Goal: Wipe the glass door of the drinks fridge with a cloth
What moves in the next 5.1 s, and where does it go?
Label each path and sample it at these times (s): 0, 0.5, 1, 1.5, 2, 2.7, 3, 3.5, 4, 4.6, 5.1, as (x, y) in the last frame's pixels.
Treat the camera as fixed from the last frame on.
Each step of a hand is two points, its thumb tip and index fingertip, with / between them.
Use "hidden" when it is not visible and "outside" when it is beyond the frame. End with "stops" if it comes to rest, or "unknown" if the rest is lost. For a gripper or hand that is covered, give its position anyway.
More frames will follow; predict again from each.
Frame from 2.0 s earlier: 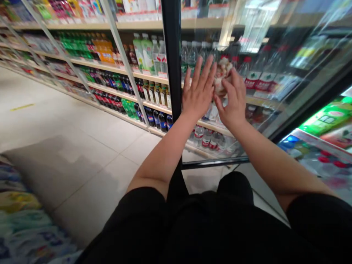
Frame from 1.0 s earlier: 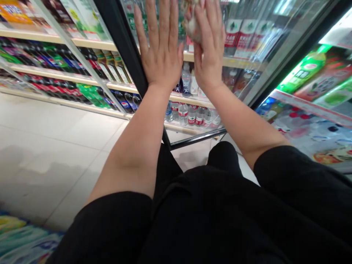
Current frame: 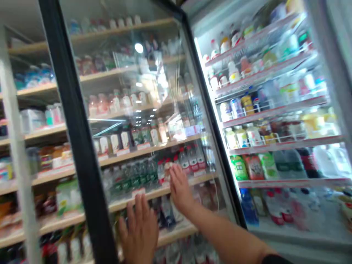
crumpled whitish cloth: (169, 172) (156, 185) (157, 179) (147, 153) (156, 168) (195, 147) (198, 159) (196, 158) (194, 159) (198, 193) (200, 213)
left hand: (153, 213)/(146, 198) (153, 211)/(147, 198) (153, 211)/(147, 198) (155, 212)/(147, 197) (155, 213)/(148, 197) (156, 212)/(148, 196) (157, 211)/(148, 196) (160, 210)/(148, 195) (161, 210)/(148, 197) (169, 255)/(158, 244) outside/(161, 261)
right hand: (174, 188)/(171, 174) (164, 189)/(154, 179) (164, 187)/(156, 176) (153, 169)/(141, 160) (165, 174)/(154, 166) (196, 155)/(194, 145) (199, 164)/(196, 154) (198, 167)/(194, 156) (196, 168)/(194, 157) (201, 209)/(195, 196) (201, 230)/(196, 214)

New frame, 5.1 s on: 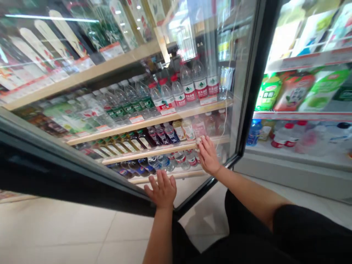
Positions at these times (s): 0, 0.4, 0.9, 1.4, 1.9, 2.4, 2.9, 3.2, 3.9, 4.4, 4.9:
crumpled whitish cloth: (201, 143) (210, 135) (223, 133) (217, 130) (189, 146) (162, 135) (132, 139) (145, 153) (185, 146) (180, 151) (181, 151)
left hand: (171, 178)/(163, 171) (170, 178)/(162, 170) (170, 178)/(163, 171) (169, 177)/(164, 173) (165, 165)/(156, 159) (165, 165)/(156, 159) (169, 179)/(151, 175) (167, 184)/(150, 178) (164, 168)/(153, 162) stops
right hand: (200, 155)/(196, 144) (207, 147)/(210, 134) (220, 135)/(227, 123) (214, 134)/(220, 121) (191, 153)/(185, 143) (171, 150)/(158, 139) (150, 156)/(129, 149) (161, 158)/(142, 157) (189, 156)/(177, 150) stops

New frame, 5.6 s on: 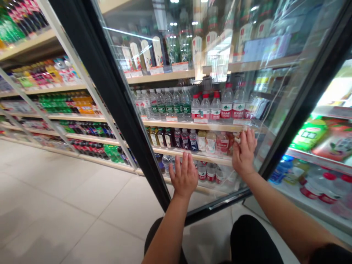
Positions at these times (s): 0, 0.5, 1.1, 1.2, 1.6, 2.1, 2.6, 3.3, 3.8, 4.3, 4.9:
crumpled whitish cloth: (241, 138) (254, 143) (237, 141) (246, 128) (219, 140) (223, 135) (230, 136) (243, 149) (263, 139) (267, 140) (226, 133)
right hand: (235, 147)/(241, 134) (247, 147)/(258, 135) (233, 148)/(239, 135) (236, 142)/(243, 127) (218, 152)/(217, 141) (221, 150)/(220, 137) (226, 149)/(227, 136) (238, 154)/(245, 143) (254, 144)/(266, 133) (259, 143)/(271, 135) (222, 146)/(225, 132)

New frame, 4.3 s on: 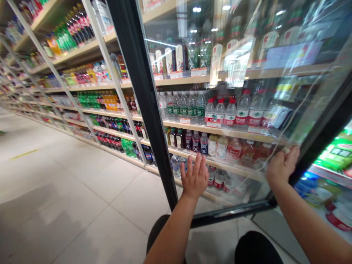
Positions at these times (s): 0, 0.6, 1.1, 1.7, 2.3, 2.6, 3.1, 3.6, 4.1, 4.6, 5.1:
crumpled whitish cloth: (287, 152) (241, 139) (219, 145) (230, 146) (263, 143) (268, 152) (285, 156) (277, 136) (239, 138) (229, 143) (227, 144)
right hand: (277, 154)/(292, 147) (235, 152)/(240, 138) (220, 153)/(220, 140) (230, 156)/(229, 144) (253, 153)/(262, 139) (260, 158)/(271, 145) (278, 157)/(290, 152) (266, 146)/(279, 134) (234, 152)/(240, 139) (224, 155)/(229, 143) (224, 157)/(229, 144)

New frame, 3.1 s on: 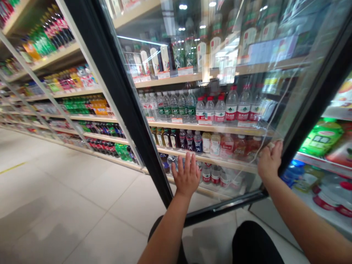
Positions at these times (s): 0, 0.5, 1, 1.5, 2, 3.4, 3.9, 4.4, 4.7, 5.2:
crumpled whitish cloth: (272, 147) (262, 130) (226, 135) (217, 140) (214, 142) (204, 141) (210, 148) (210, 142) (223, 145) (239, 146)
right hand: (265, 149)/(276, 143) (252, 139)/(264, 127) (223, 148)/(226, 135) (213, 152)/(215, 141) (213, 154)/(215, 142) (206, 151)/(202, 139) (210, 154)/(210, 142) (213, 149)/(210, 137) (223, 152)/(224, 141) (236, 151)/(242, 140)

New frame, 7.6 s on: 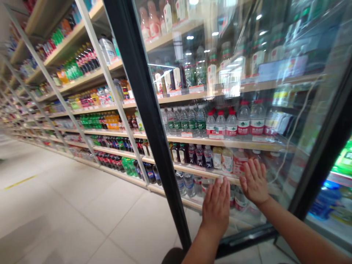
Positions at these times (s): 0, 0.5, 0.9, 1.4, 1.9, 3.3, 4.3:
crumpled whitish cloth: (219, 180) (226, 167) (231, 169) (220, 173) (203, 170) (203, 155) (223, 151)
left hand: (223, 192)/(227, 178) (227, 182)/(231, 166) (232, 184)/(237, 169) (220, 189)/(225, 173) (209, 186)/(212, 171) (207, 165)/(205, 151) (225, 160)/(228, 144)

